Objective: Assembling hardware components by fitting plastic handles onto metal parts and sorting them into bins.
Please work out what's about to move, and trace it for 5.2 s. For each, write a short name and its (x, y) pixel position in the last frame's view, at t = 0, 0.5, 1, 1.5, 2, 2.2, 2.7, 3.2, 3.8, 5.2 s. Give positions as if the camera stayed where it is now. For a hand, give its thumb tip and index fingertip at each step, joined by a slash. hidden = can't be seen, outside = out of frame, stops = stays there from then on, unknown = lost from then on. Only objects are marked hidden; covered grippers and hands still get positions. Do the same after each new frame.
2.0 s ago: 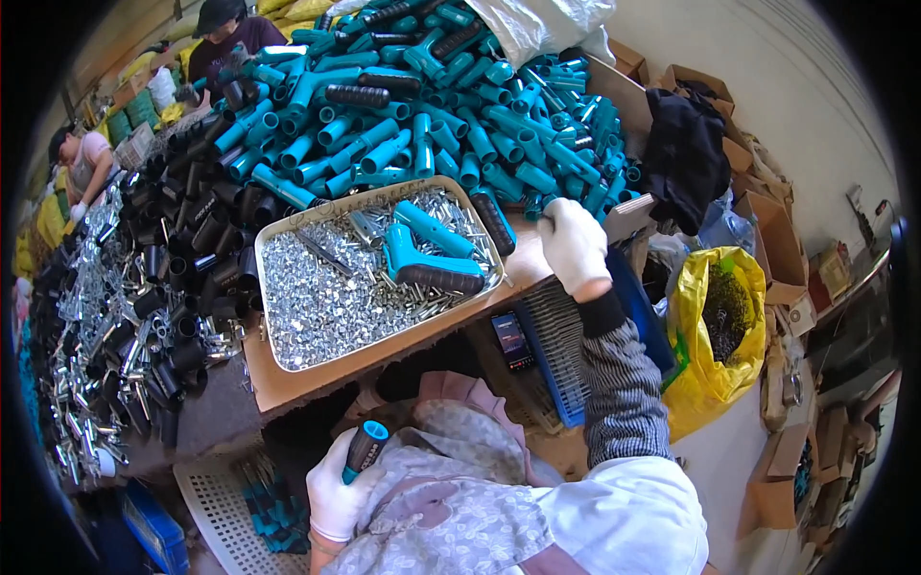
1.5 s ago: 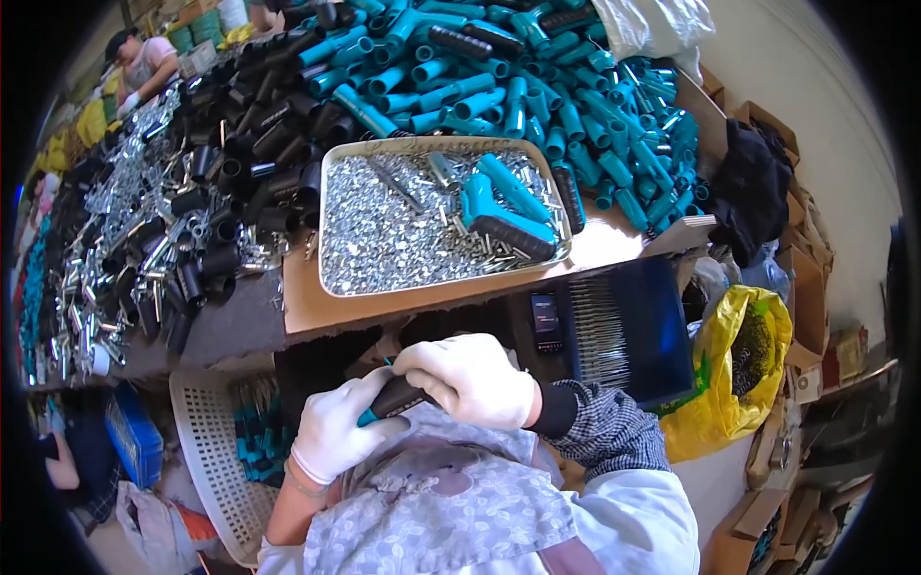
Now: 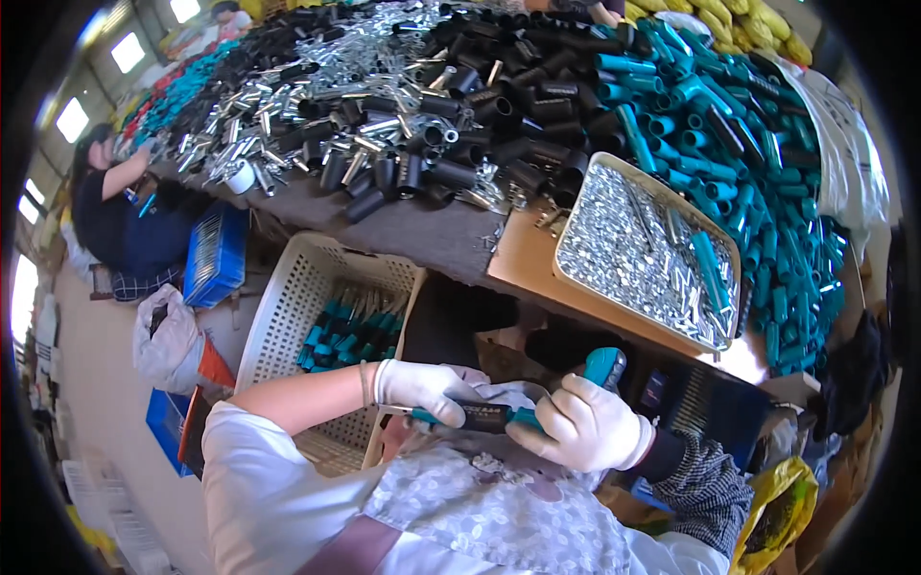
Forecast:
teal tool body with black sleeve: (479, 417) (469, 420) (484, 366) (464, 395) (443, 381) (423, 347) (459, 401) (504, 373) (546, 381) (529, 405)
teal pistol handle with black grip: (590, 385) (569, 386) (554, 397) (569, 399) (520, 384) (498, 329) (577, 407) (540, 406) (554, 441) (610, 417)
left hand: (465, 426)/(480, 420) (453, 434)/(479, 422) (458, 364)/(481, 338) (473, 398)/(471, 374) (444, 394)/(438, 380) (447, 373)/(441, 362) (460, 400)/(457, 384) (496, 368)/(505, 353) (468, 211)/(470, 209) (475, 387)/(480, 375)
right hand: (547, 433)/(516, 422) (536, 429)/(503, 421) (534, 403)/(515, 362) (628, 348)/(591, 323) (550, 380)/(530, 353) (547, 374)/(530, 344) (608, 360)/(576, 341) (523, 366)/(511, 359) (524, 381)/(512, 357) (499, 414)/(501, 391)

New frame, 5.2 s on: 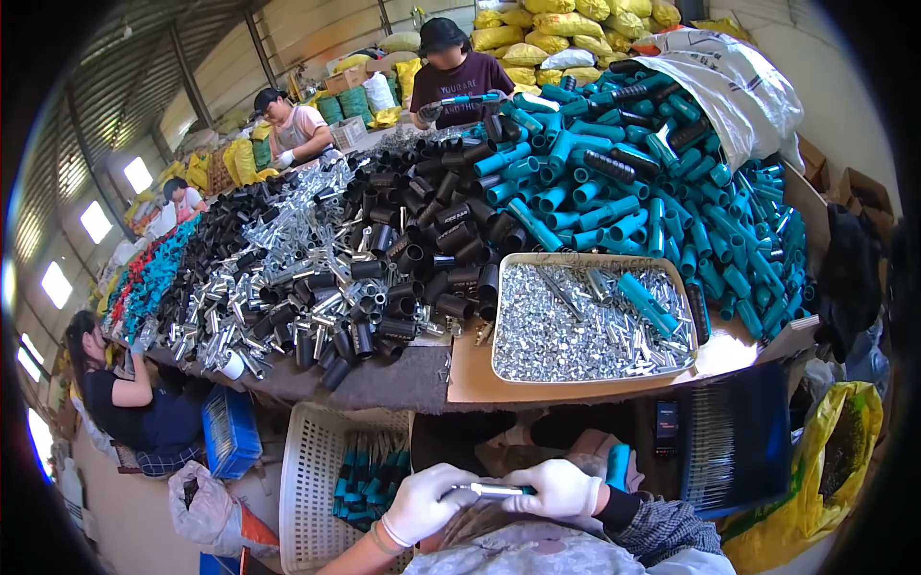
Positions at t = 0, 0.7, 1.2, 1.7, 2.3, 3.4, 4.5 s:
teal tool body with black sleeve: (530, 492) (530, 485) (535, 488) (546, 474) (545, 476) (554, 467) (511, 480)
teal pistol handle with black grip: (616, 471) (623, 461) (607, 461) (595, 461) (594, 460) (601, 451) (468, 503)
small metal nozzle: (463, 490) (462, 483) (465, 496) (482, 486) (473, 479) (479, 472) (631, 379)
left hand: (472, 493)/(474, 482) (472, 481)/(472, 477) (467, 508)/(484, 494) (480, 500)/(483, 471) (473, 496)/(483, 486) (489, 488)/(490, 463) (491, 529)/(485, 468)
right hand: (506, 508)/(505, 488) (506, 497)/(507, 475) (506, 509)/(503, 492) (509, 498)/(505, 480) (506, 498)/(503, 481) (517, 496)/(517, 474) (600, 415)/(575, 420)

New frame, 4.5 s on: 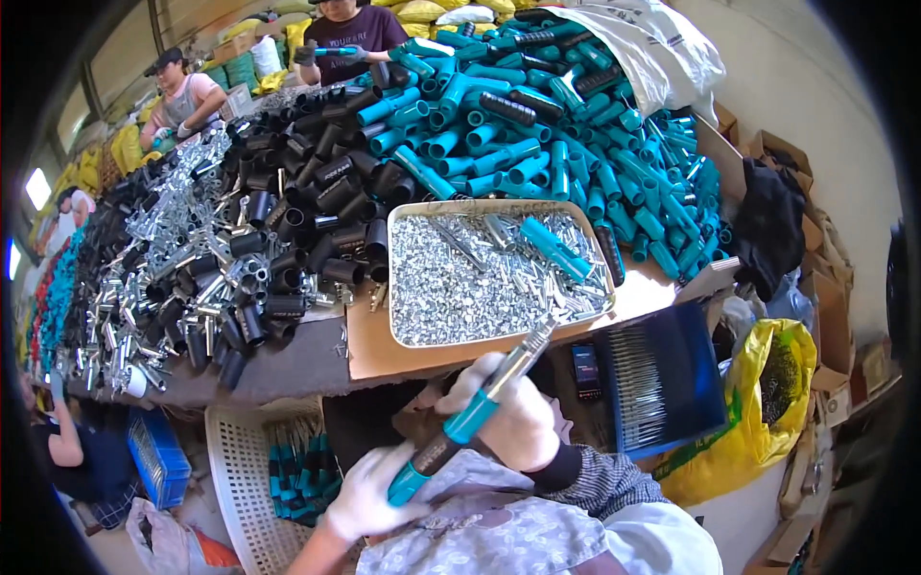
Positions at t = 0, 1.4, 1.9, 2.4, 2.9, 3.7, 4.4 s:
teal tool body with black sleeve: (437, 453) hidden hidden (344, 436) (260, 476) hidden hidden
teal pistol handle with black grip: (400, 492) (443, 420) (377, 440) (284, 460) (256, 500) hidden hidden
small metal nozzle: (545, 331) hidden hidden (386, 415) hidden hidden hidden
left hand: (432, 511)/(407, 447) (450, 431)/(436, 422) (448, 429)/(439, 424) (299, 487)/(276, 460) (245, 510)/(240, 517) (328, 362)/(323, 337) (199, 284)/(195, 280)
right hand: (519, 375)/(491, 383) (386, 391)/(386, 382) (422, 403)/(423, 393) (475, 387)/(463, 382) (461, 397)/(450, 401) (338, 375)/(329, 374) (344, 359)/(342, 360)

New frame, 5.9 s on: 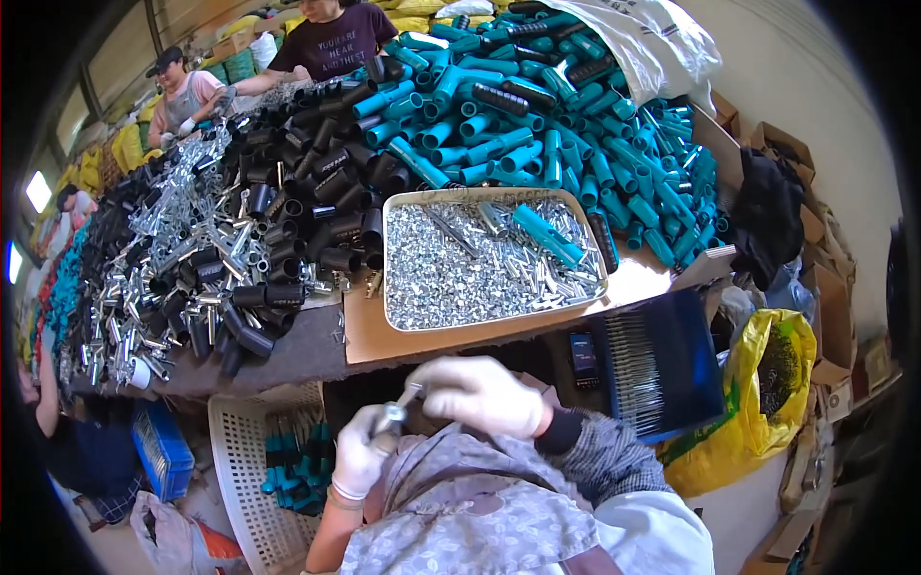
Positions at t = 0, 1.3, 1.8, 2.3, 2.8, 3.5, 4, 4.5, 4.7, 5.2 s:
slotted steel barrel: (391, 421) (272, 365) (288, 371) (343, 403) (435, 442) (422, 443) (448, 437) (433, 434) (423, 425) (384, 422)
coil spring: hidden (386, 383) (376, 399) (390, 409) hidden hidden hidden hidden hidden (397, 385)
steel piston rod: hidden hidden hidden hidden hidden hidden hidden (634, 376) (492, 408) (436, 434)
left hand: (402, 432)/(393, 419) (260, 355)/(268, 348) (271, 368)/(242, 346) (334, 399)/(311, 374) (443, 458)/(444, 427) (429, 446)/(426, 431) (456, 449)/(446, 429) (437, 448)/(430, 429) (431, 447)/(420, 419) (387, 440)/(379, 415)
right hand: (426, 402)/(413, 386) (416, 396)/(404, 377) (402, 409)/(394, 395) (407, 408)/(393, 401) (456, 434)/(445, 436) (631, 404)/(630, 403) (640, 411)/(639, 412) (623, 383)/(630, 378) (500, 402)/(501, 396) (440, 443)/(427, 423)

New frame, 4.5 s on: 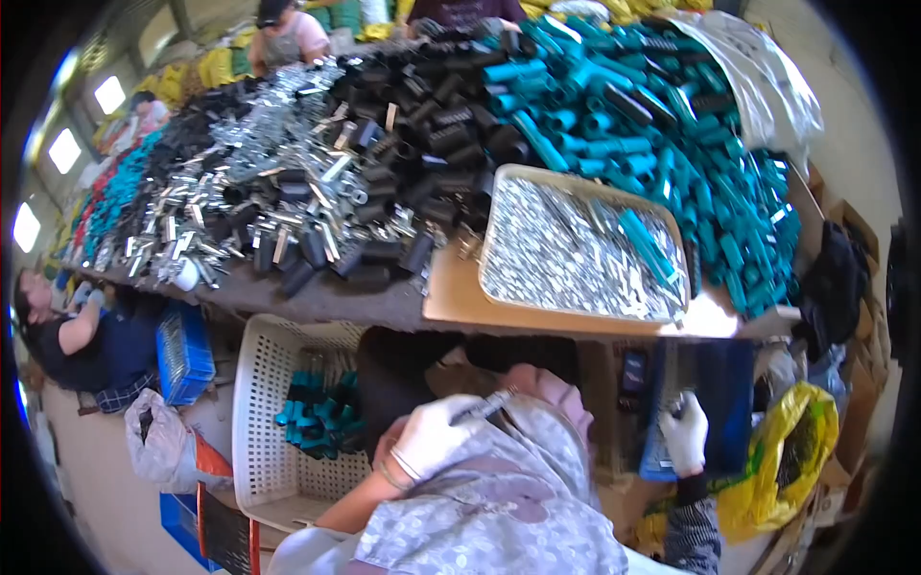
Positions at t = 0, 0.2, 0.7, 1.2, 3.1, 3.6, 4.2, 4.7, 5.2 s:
slotted teal plastic tube: (649, 249) (649, 249) (649, 249) (649, 249) (649, 249) (642, 240) (551, 386) (502, 432) (508, 436)
slotted steel barrel: (481, 410) (477, 398) (441, 385) (454, 400) (472, 406) (472, 407) (462, 400) (461, 443) (489, 429)
coil spring: hidden hidden (464, 352) (489, 369) (506, 392) (509, 392) hidden hidden hidden
steel piston rod: (678, 407) (553, 398) (491, 410) (485, 414) hidden hidden hidden hidden hidden
left hand: (482, 425)/(479, 404) (479, 422)/(475, 391) (439, 403)/(437, 377) (451, 420)/(449, 387) (472, 419)/(471, 396) (466, 421)/(467, 399) (463, 413)/(459, 389) (483, 459)/(487, 418) (504, 453)/(511, 416)
right hand: (666, 411)/(673, 408) (564, 394)/(564, 389) (493, 420)/(483, 397) (502, 415)/(496, 413) (528, 417)/(513, 391) (653, 255)/(664, 243) (562, 400)/(549, 372) (517, 431)/(503, 414) (526, 409)/(516, 385)

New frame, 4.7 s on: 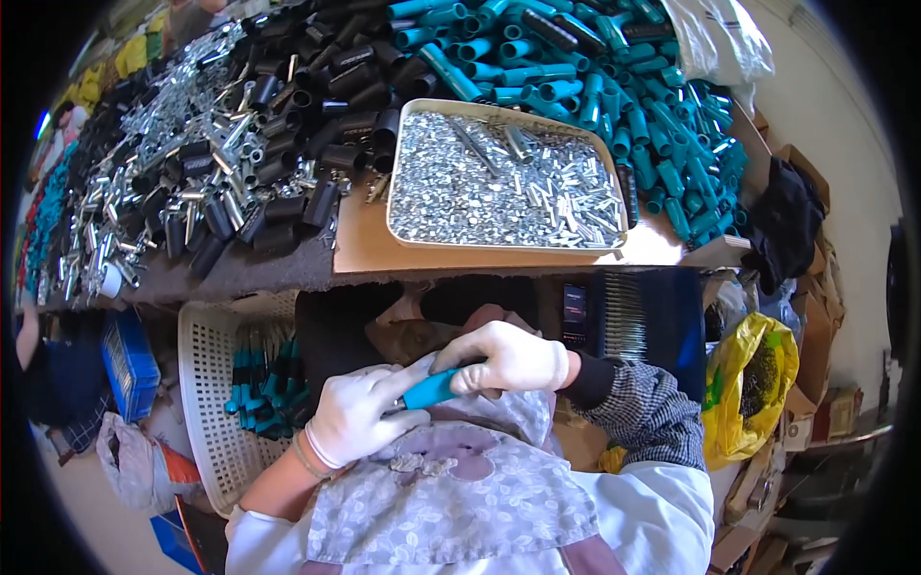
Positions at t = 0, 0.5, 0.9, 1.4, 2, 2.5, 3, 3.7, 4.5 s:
slotted teal plastic tube: (437, 388) (444, 391) (445, 373) (425, 372) (408, 376) (412, 366) (425, 384) (429, 361) (413, 367)
slotted steel barrel: (396, 405) (424, 386) (445, 370) (424, 370) hidden hidden hidden (429, 362) hidden
small metal pin: hidden hidden hidden (532, 194) (414, 365) (418, 354) hidden hidden hidden
left hand: (423, 419)/(419, 374) (445, 409)/(445, 369) (440, 398)/(440, 356) (424, 396)/(416, 356) (418, 393)/(407, 357) (415, 381)/(403, 351) (427, 399)/(422, 366) (416, 386)/(414, 344) (406, 383)/(401, 316)
right hand: (453, 385)/(436, 368) (459, 360)/(445, 335) (536, 206)/(545, 203) (535, 207)/(538, 204) (423, 363)/(421, 352) (429, 351)/(428, 343) (438, 383)/(445, 366) (464, 200)/(470, 197) (416, 346)/(416, 341)

